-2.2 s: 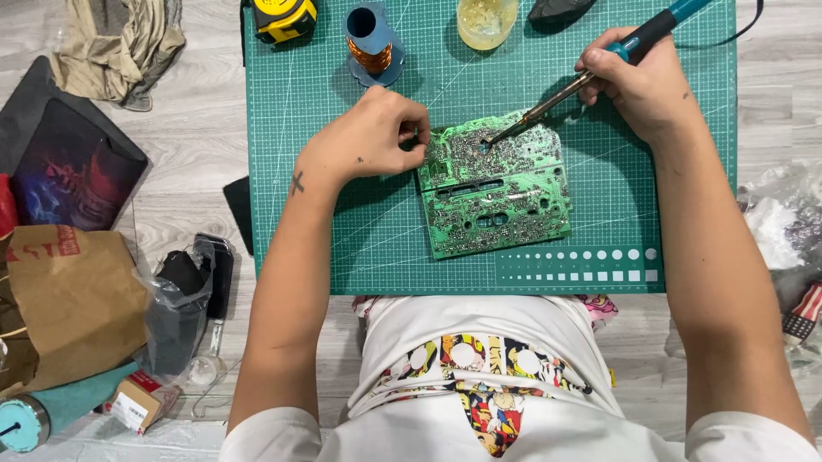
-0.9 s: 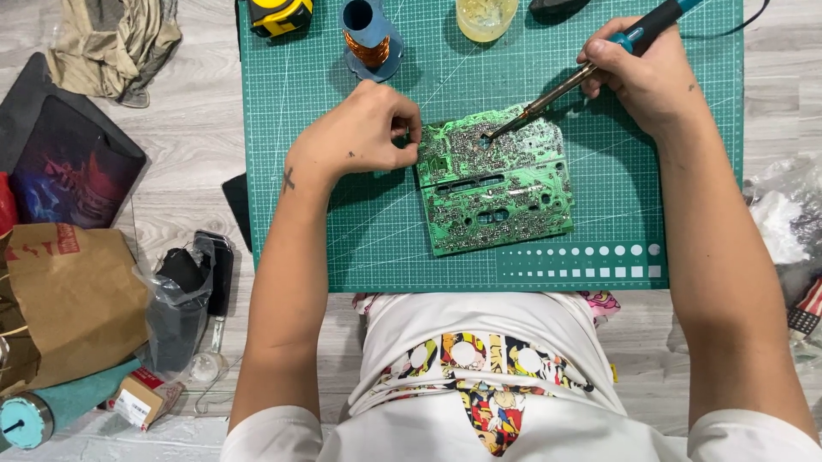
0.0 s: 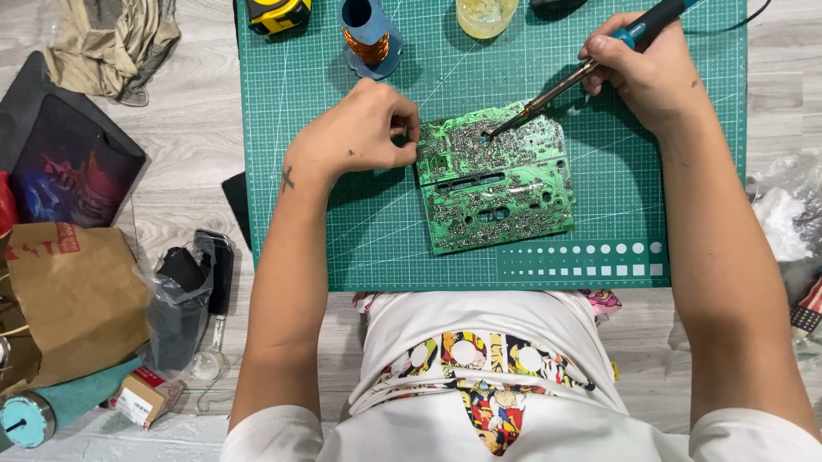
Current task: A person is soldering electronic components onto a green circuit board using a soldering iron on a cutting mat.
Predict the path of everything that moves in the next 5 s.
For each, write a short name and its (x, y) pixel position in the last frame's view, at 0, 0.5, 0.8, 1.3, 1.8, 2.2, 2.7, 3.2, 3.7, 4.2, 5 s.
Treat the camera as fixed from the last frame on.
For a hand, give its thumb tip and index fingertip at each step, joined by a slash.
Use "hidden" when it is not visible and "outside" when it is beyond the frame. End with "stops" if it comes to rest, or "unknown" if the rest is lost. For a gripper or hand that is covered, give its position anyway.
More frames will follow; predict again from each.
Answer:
teal and black soldering iron: (623, 38) (622, 36) (623, 38) (622, 35) (621, 34) (619, 32) (617, 26) (619, 20) (602, 15) (568, 28) (568, 28)
left hand: (409, 150)/(408, 142) (416, 149)/(417, 142) (414, 143)/(422, 130) (403, 139)/(406, 135) (410, 145)/(414, 144) (413, 141)/(416, 136) (407, 138)/(410, 130) (409, 109)/(417, 108) (409, 95)/(421, 89) (429, 98)/(439, 89) (464, 113)/(468, 105)
right hand: (591, 45)/(594, 42) (593, 41)/(595, 39) (592, 43)/(593, 42) (592, 43)/(592, 39) (591, 41)/(591, 36) (587, 40)/(590, 37) (579, 35)/(595, 33) (574, 25)/(587, 44) outside/(592, 18) (536, 66)/(537, 61) (477, 124)/(476, 96)

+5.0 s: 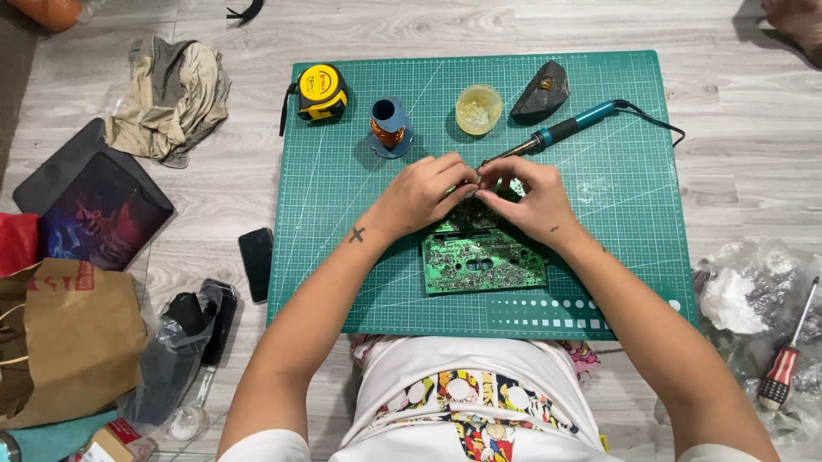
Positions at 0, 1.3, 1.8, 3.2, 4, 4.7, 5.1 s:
left hand: (473, 184)/(475, 179) (476, 186)/(480, 183) (469, 186)/(479, 175) (462, 182)/(464, 178) (412, 131)/(400, 77) (399, 113)/(382, 119) (404, 121)/(390, 117)
right hand: (480, 194)/(481, 174) (480, 203)/(486, 187) (491, 194)/(479, 184) (494, 186)/(480, 175) (509, 179)/(490, 163) (519, 177)/(500, 170) (521, 175)/(519, 177)

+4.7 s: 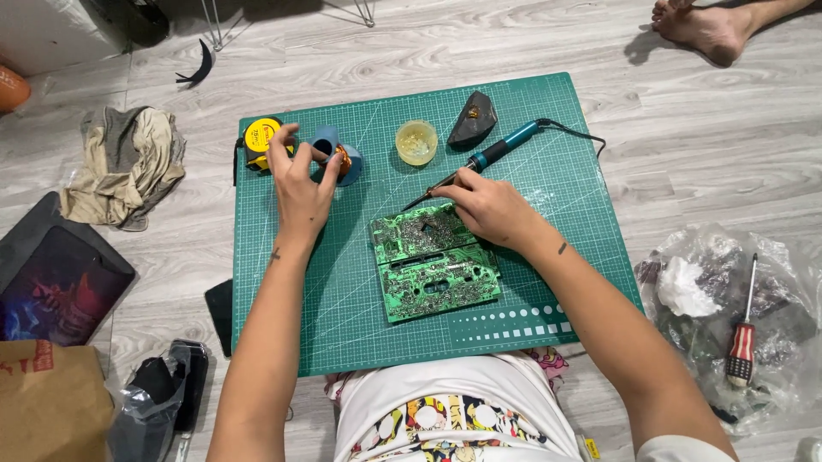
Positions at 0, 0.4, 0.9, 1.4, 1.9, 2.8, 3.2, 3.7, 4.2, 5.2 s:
green circuit board: (434, 261) (434, 261) (434, 261) (434, 261) (434, 261) (427, 262) (402, 273) stops
blue spool of copper wire: (334, 157) (338, 155) (365, 160) (521, 186) stops
left hand: (339, 153)/(323, 160) (346, 160)/(332, 157) (362, 158)/(354, 161) (517, 195)/(516, 185) (507, 172)/(520, 140) (399, 207)/(397, 206) (402, 211)/(401, 208) (426, 230)/(430, 220) (425, 231)/(421, 226) (436, 240)/(431, 203)
right hand: (459, 199)/(440, 194) (461, 196)/(460, 199) (488, 189)/(467, 175) (568, 187)/(541, 202) (488, 244)/(474, 254) (485, 231)/(484, 232) (463, 240)/(459, 239) (445, 229)/(443, 229) (447, 226)/(439, 225) (467, 228)/(460, 226)

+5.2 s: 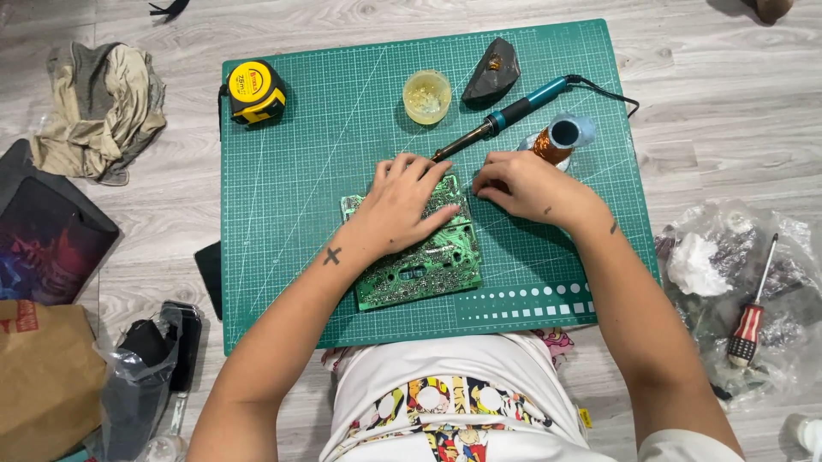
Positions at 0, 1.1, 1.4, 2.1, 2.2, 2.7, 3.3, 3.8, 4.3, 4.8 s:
green circuit board: (412, 244) (402, 257) stops
left hand: (453, 207)/(449, 165) (427, 186)/(437, 188) stops
right hand: (487, 194)/(479, 191) (460, 205)/(455, 207) (458, 207)/(454, 211) (458, 206)/(455, 209) (457, 207)/(453, 209) (453, 209)/(453, 208) (453, 210)/(453, 209) (455, 205)/(454, 207) (450, 208)/(450, 208) (450, 211)/(449, 209)

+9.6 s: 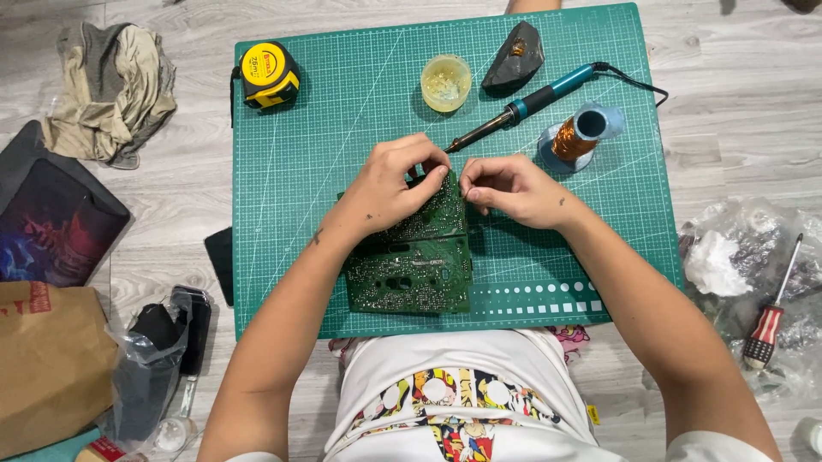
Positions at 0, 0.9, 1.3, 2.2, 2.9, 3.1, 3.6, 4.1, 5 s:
green circuit board: (408, 241) (410, 241) (411, 242) (398, 244) (400, 245) (400, 245) (397, 249) (420, 230) (430, 224)
left hand: (441, 168)/(448, 170) (443, 168)/(450, 171) (443, 168)/(451, 171) (425, 171)/(426, 171) (438, 169)/(435, 170) (413, 160)/(413, 160) (429, 178)/(429, 182) (447, 152)/(457, 158) (463, 145)/(471, 151)
right hand: (467, 190)/(465, 200) (469, 195)/(463, 202) (463, 201)/(460, 203) (471, 186)/(468, 188) (463, 169)/(454, 169) (468, 163)/(458, 155) (470, 174)/(468, 173) (484, 164)/(478, 160) (493, 169)/(489, 181)

